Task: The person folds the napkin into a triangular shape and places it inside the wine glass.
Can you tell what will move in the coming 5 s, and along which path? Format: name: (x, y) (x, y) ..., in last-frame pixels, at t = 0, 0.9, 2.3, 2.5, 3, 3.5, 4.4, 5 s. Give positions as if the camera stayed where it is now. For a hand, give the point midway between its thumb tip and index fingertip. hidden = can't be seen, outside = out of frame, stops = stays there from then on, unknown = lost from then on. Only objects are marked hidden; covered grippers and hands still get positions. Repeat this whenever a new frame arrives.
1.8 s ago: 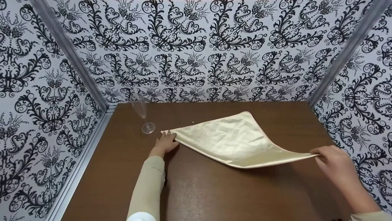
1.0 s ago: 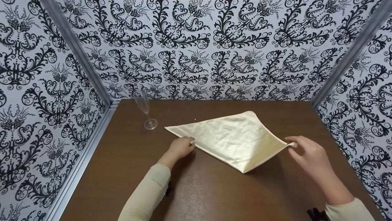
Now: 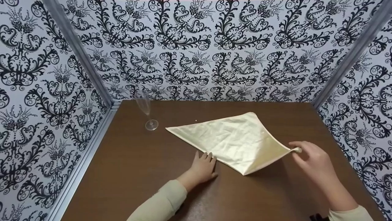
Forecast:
pale yellow satin napkin: (233, 142) (228, 140) (220, 136) (220, 136) (221, 137) (222, 136) (220, 138) (216, 143)
left hand: (218, 167) (210, 156) (198, 141) (198, 142) (207, 140) (223, 161) (218, 172) (203, 170)
right hand: (294, 150) (279, 156) (232, 164) (229, 166) (227, 166) (225, 166) (243, 164) (249, 165)

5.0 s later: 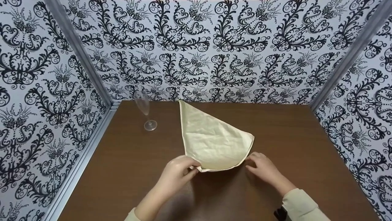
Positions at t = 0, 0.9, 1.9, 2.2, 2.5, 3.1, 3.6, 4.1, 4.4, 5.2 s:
pale yellow satin napkin: (214, 143) (206, 148) (214, 152) (218, 153) (223, 153) (230, 151) (234, 151) (231, 152) (226, 152) (217, 148)
left hand: (200, 170) (170, 168) (173, 167) (179, 165) (180, 163) (182, 155) (182, 149) (176, 138) (172, 133) (165, 125)
right hand: (247, 165) (243, 162) (255, 169) (258, 171) (263, 175) (271, 181) (272, 185) (264, 191) (256, 193) (233, 198)

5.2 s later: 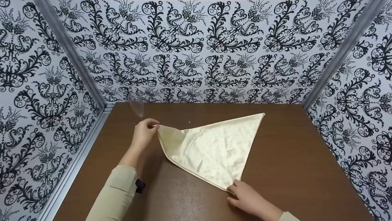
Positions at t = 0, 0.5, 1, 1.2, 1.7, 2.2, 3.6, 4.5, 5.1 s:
pale yellow satin napkin: (212, 149) (210, 147) (209, 148) (209, 147) (208, 147) (209, 148) (226, 150) stops
left hand: (160, 126) (160, 122) (157, 120) (155, 120) (149, 120) (147, 121) (161, 127) (183, 152) (185, 155)
right hand: (228, 198) (220, 199) (218, 187) (229, 168) (243, 152) (246, 150) (264, 155) stops

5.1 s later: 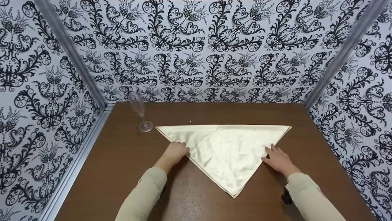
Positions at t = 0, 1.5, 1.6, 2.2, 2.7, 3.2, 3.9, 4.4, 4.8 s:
pale yellow satin napkin: (226, 150) (223, 151) (223, 150) (223, 151) (221, 152) (219, 152) stops
left hand: (186, 154) (186, 162) (186, 162) (186, 163) (185, 165) (182, 161) (180, 159) (198, 166) (215, 179)
right hand: (264, 154) (231, 184) (229, 186) (227, 189) (228, 196) (224, 195) (221, 190) (222, 188) (221, 183)

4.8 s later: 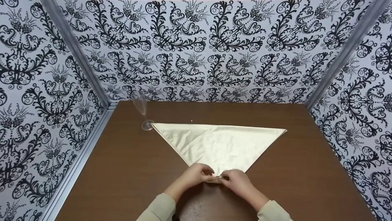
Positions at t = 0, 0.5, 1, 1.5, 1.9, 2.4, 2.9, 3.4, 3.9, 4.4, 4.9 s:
left hand: (215, 177) (216, 179) (218, 184) (217, 186) (215, 186) (216, 187) (213, 187) (216, 184) (212, 181) stops
right hand: (221, 182) (222, 177) (221, 184) (222, 186) (223, 187) (228, 188) (227, 185) (225, 185) (228, 182) (226, 180) (223, 181)

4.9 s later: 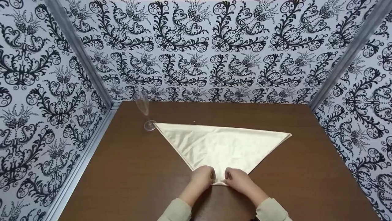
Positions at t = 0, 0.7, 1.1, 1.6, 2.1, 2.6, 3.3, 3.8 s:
right hand: (225, 182) (228, 185) (230, 187) (229, 182) (233, 180) (234, 178) (232, 179) (233, 182)

